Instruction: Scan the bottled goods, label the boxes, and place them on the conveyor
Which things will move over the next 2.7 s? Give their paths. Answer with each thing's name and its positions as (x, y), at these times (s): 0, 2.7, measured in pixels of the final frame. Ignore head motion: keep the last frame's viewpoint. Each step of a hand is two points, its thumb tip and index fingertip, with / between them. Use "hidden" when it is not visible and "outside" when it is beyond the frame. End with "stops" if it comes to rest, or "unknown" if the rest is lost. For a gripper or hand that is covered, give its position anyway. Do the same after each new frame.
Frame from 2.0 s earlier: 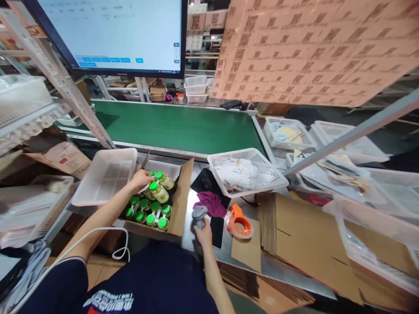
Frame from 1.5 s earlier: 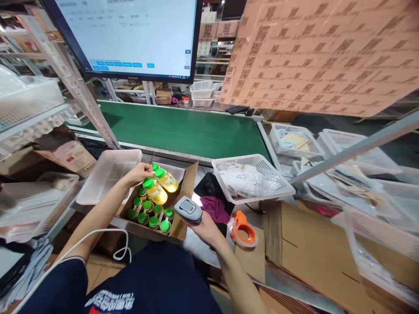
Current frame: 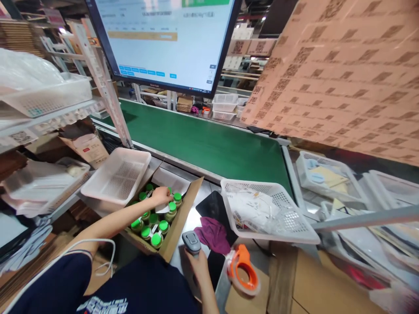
left hand: (174, 199)/(168, 200) (129, 165)/(126, 163)

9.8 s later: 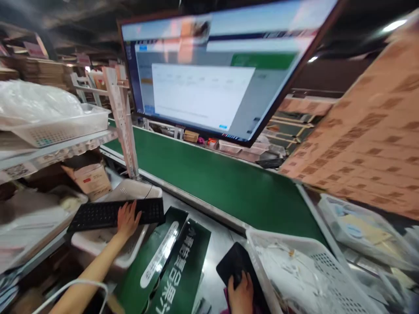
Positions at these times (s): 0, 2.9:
left hand: (139, 211)/(137, 201) (112, 233)/(103, 222)

